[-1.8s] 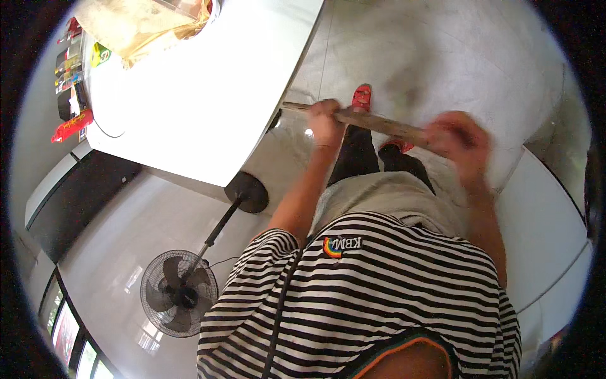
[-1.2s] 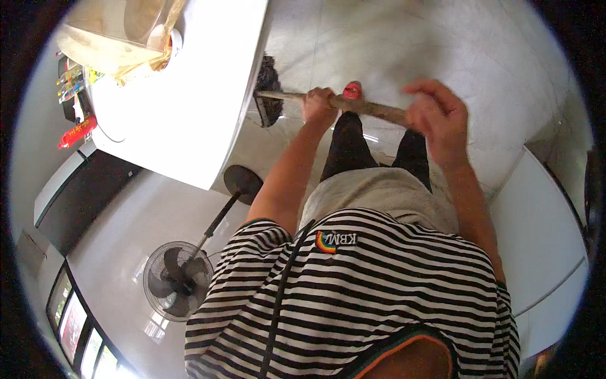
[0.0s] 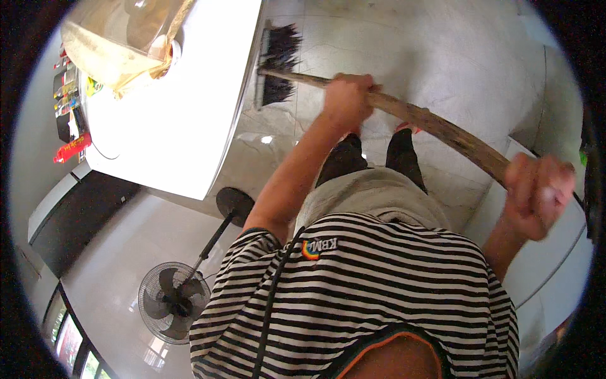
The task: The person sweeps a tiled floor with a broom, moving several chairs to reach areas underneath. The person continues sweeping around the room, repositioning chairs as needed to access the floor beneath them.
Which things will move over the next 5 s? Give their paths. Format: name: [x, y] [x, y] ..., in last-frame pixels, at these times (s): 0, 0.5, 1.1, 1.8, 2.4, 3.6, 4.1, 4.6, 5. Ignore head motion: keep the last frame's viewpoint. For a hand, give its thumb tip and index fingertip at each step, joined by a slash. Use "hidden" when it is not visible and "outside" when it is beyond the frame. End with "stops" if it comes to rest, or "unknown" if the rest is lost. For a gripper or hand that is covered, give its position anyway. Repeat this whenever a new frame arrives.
wooden-handled mop with black strings: [379, 99] [352, 85] [440, 22] outside outside [486, 139] outside [521, 120] [506, 192]
left hand: [373, 100]/[371, 91] [337, 86]/[334, 88] [415, 31]/[411, 29] outside outside [465, 191]/[469, 188] [486, 29]/[493, 25] [496, 151]/[496, 148] [472, 234]/[474, 230]
right hand: [553, 192]/[548, 185] [432, 92]/[434, 88] [535, 55]/[536, 48] unknown

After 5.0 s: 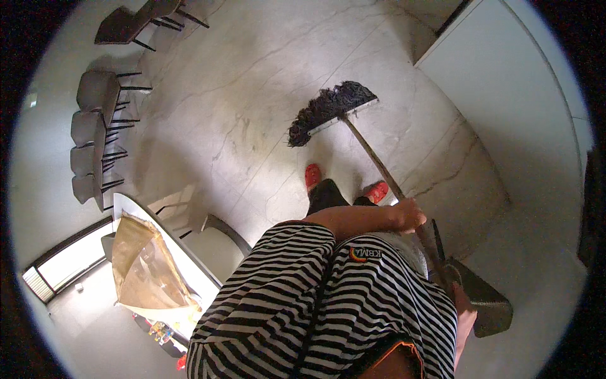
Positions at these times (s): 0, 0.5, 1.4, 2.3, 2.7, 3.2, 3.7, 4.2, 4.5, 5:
wooden-handled mop with black strings: [386, 175] [323, 58] [383, 34] [443, 59] outside [309, 7] outside outside [450, 19] outside
left hand: [413, 228]/[413, 224] [365, 88]/[361, 84] [425, 82]/[416, 80] [472, 99]/[468, 95] [365, 22]/[361, 22] [310, 29]/[303, 27] [468, 33]/[461, 28] [485, 38]/[482, 38] [470, 46]/[471, 48] outside
right hand: [452, 304]/[457, 288] [414, 107]/[415, 86] [511, 110]/[509, 84] [540, 134]/[541, 120] outside outside unknown

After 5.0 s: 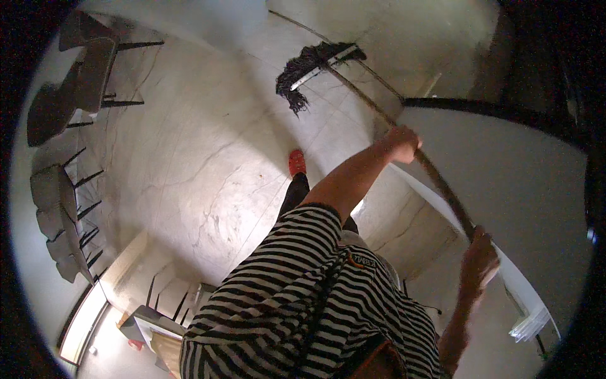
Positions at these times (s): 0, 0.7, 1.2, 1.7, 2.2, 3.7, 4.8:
wooden-handled mop with black strings: [388, 120] [242, 77] [204, 199] [341, 205] [418, 210] [253, 23] [331, 205]
left hand: [410, 154]/[413, 149] [263, 74]/[255, 75] [212, 188]/[208, 192] [375, 215]/[374, 208] [425, 244]/[425, 235] outside [365, 205]/[366, 193]
right hand: [481, 240]/[482, 230] outside [241, 199]/[244, 197] [471, 289]/[470, 279] [450, 304]/[455, 301] unknown

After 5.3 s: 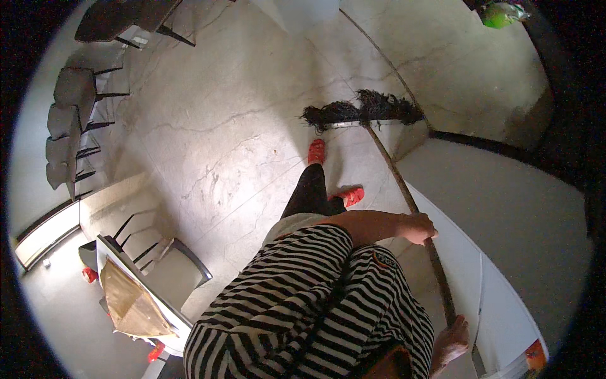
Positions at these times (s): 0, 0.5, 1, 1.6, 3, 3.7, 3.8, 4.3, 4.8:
wooden-handled mop with black strings: [409, 199] [364, 85] [217, 99] [316, 222] [137, 176] [206, 178] [203, 176] [130, 151] [106, 136]
left hand: [425, 243]/[428, 235] [405, 112]/[405, 103] [249, 110]/[246, 109] [352, 236]/[358, 228] [161, 170]/[152, 166] [233, 184]/[231, 182] [228, 181]/[226, 179] [150, 140]/[149, 138] [123, 123]/[120, 120]
right hand: [458, 323]/[461, 318] [510, 150]/[505, 134] [280, 117]/[281, 117] [429, 299]/[428, 289] [161, 183]/[155, 171] [281, 194]/[291, 184] [274, 189]/[286, 180] [122, 156]/[131, 145] [96, 118]/[104, 113]

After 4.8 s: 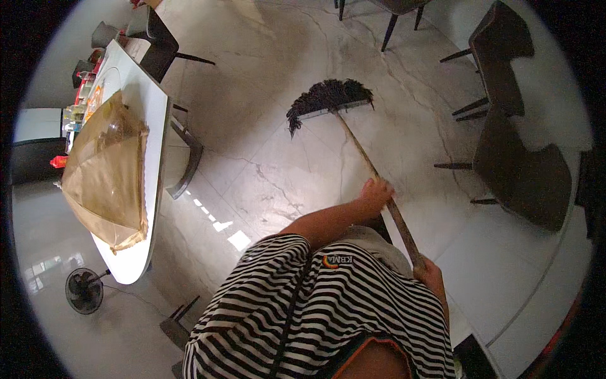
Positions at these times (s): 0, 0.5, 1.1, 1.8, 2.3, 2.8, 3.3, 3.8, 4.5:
wooden-handled mop with black strings: [371, 168] [352, 64] outside [325, 88] [340, 186] [242, 116] [227, 148] [257, 251] [194, 136]
left hand: [383, 204]/[389, 194] [329, 148]/[323, 138] [280, 85]/[277, 83] [361, 115]/[362, 108] [392, 222]/[390, 219] [271, 136]/[273, 131] [251, 177]/[253, 174] [277, 291]/[277, 285] [209, 156]/[210, 152]
right hand: [415, 267]/[415, 254] [414, 112]/[412, 113] [280, 2]/[284, 5] [399, 152]/[396, 148] [434, 259]/[433, 250] [257, 172]/[263, 168] [237, 220]/[243, 212] [281, 339]/[287, 328] [200, 180]/[208, 175]

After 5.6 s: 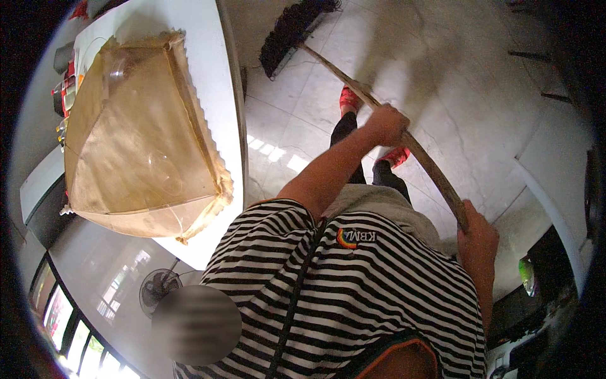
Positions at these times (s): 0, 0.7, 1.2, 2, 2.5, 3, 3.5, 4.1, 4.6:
wooden-handled mop with black strings: [367, 99] [321, 157] [348, 165] [545, 89] [565, 112] hidden hidden hidden hidden
left hand: [395, 137]/[395, 130] [346, 158]/[341, 155] [355, 147]/[350, 149] [544, 140]/[544, 136] [564, 154]/[564, 147] [541, 53]/[539, 48] unknown
right hand: [463, 226]/[468, 204] [412, 220]/[414, 211] [434, 182]/[435, 175] unknown

